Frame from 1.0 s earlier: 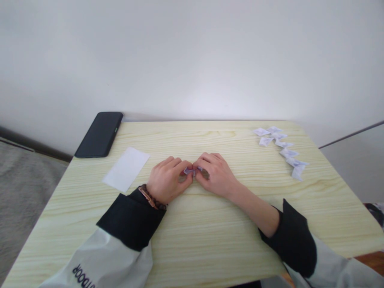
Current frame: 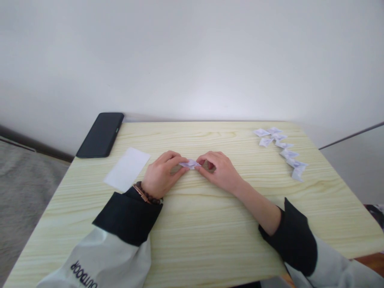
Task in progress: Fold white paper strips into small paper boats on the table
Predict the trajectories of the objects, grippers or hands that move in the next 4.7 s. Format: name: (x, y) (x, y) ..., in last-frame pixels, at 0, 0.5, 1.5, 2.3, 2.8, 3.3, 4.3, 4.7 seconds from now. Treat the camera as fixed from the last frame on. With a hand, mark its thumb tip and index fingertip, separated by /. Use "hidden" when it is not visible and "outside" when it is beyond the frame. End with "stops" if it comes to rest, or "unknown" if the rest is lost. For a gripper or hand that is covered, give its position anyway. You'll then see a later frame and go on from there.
small white paper boat: (191, 165) (191, 161) (189, 162) (190, 162) (198, 160) (252, 153) (272, 152) (272, 152)
left hand: (188, 168)/(189, 161) (184, 162)/(183, 162) (184, 164)/(181, 159) (185, 164)/(183, 163) (188, 163)/(188, 163) (205, 180)/(202, 158) (202, 175)/(198, 156) (170, 166)/(155, 150)
right hand: (197, 168)/(198, 165) (201, 160)/(197, 160) (198, 162)/(197, 163) (200, 160)/(197, 161) (208, 157)/(206, 159) (265, 150)/(261, 151) (219, 155)/(217, 147) (189, 168)/(193, 147)

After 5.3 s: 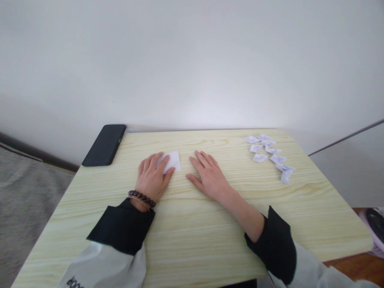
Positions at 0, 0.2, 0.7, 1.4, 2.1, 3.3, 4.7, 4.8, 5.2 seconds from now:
white rectangular paper sheet: (164, 163) (175, 161) (188, 167) (188, 166) (189, 171) (187, 173) (188, 173) (188, 173) (189, 179)
left hand: (172, 168)/(169, 157) (180, 164)/(177, 150) (189, 169)/(183, 163) (189, 166)/(189, 168) (179, 160)/(184, 161) (186, 165)/(183, 164) (187, 165)/(186, 165) (187, 166)/(185, 166) (189, 170)/(188, 171)
right hand: (188, 175)/(190, 158) (188, 174)/(190, 159) (200, 159)/(199, 162) (194, 162)/(194, 163) (198, 164)/(193, 164) (195, 164)/(194, 165) (194, 165)/(193, 165) (195, 166)/(193, 165) (191, 171)/(190, 170)

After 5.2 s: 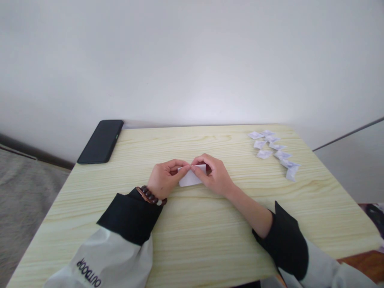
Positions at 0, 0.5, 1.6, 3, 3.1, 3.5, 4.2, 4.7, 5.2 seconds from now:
left hand: (192, 167)/(190, 168) (189, 169)/(188, 170) (186, 169)/(188, 169) (188, 172)/(190, 173) (188, 172)/(189, 173) (187, 172)/(189, 173) (181, 169)/(184, 170) (186, 172)/(188, 175) (187, 170)/(189, 171)
right hand: (194, 168)/(192, 168) (194, 171)/(194, 172) (194, 171)/(192, 172) (194, 173)/(193, 175) (194, 172)/(193, 173) (194, 172)/(193, 174) (200, 169)/(199, 172) stops

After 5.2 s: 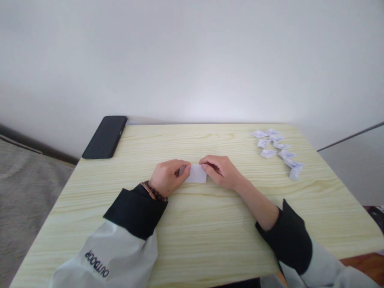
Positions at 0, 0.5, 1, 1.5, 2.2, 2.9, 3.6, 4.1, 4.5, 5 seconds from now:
right hand: (203, 167)/(200, 170) (199, 168)/(198, 170) (204, 166)/(202, 169) (203, 163)/(202, 167) (202, 161)/(202, 164) (204, 168)/(194, 166) (202, 170)/(195, 169) (202, 170)/(195, 168) (202, 170)/(195, 169) (211, 170)/(202, 172)

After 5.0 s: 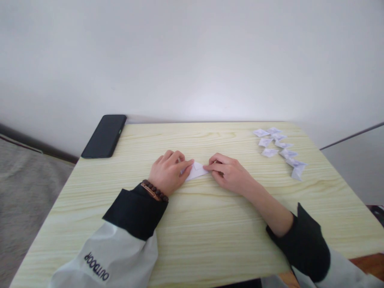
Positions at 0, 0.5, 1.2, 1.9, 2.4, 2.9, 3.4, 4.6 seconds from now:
white rectangular paper sheet: (196, 171) (192, 173) (192, 175) (192, 174) (196, 173) (197, 180) (201, 176) (195, 160)
left hand: (192, 166)/(193, 163) (191, 165)/(188, 163) (195, 166)/(194, 169) (191, 164)/(189, 168) (188, 164)/(189, 167) (197, 169)/(195, 174) (192, 170)/(195, 168) (189, 166)/(192, 165)
right hand: (212, 169)/(203, 171) (201, 166)/(200, 166) (199, 168)/(198, 170) (206, 166)/(206, 168) (208, 162)/(208, 165) (202, 169)/(202, 173) (207, 161)/(207, 169) (202, 166)/(199, 161)

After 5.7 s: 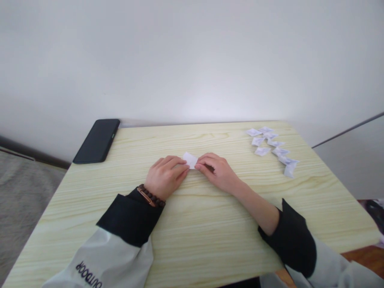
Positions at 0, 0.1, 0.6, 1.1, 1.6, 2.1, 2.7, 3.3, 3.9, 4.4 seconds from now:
left hand: (188, 169)/(189, 170) (187, 168)/(187, 169) (190, 174)/(193, 169) (186, 176)/(195, 169) (187, 177)/(195, 171) (189, 177)/(196, 171) (189, 177)/(195, 172) (188, 177)/(195, 171) (190, 173)/(187, 173) (186, 168)/(190, 164)
right hand: (195, 168)/(195, 170) (196, 169)/(194, 168) (197, 162)/(197, 162) (198, 164)/(198, 160) (199, 163)/(199, 161) (198, 164)/(199, 160) (204, 162)/(199, 154) (200, 164)/(197, 155) (197, 167)/(194, 157) (193, 173)/(192, 161)

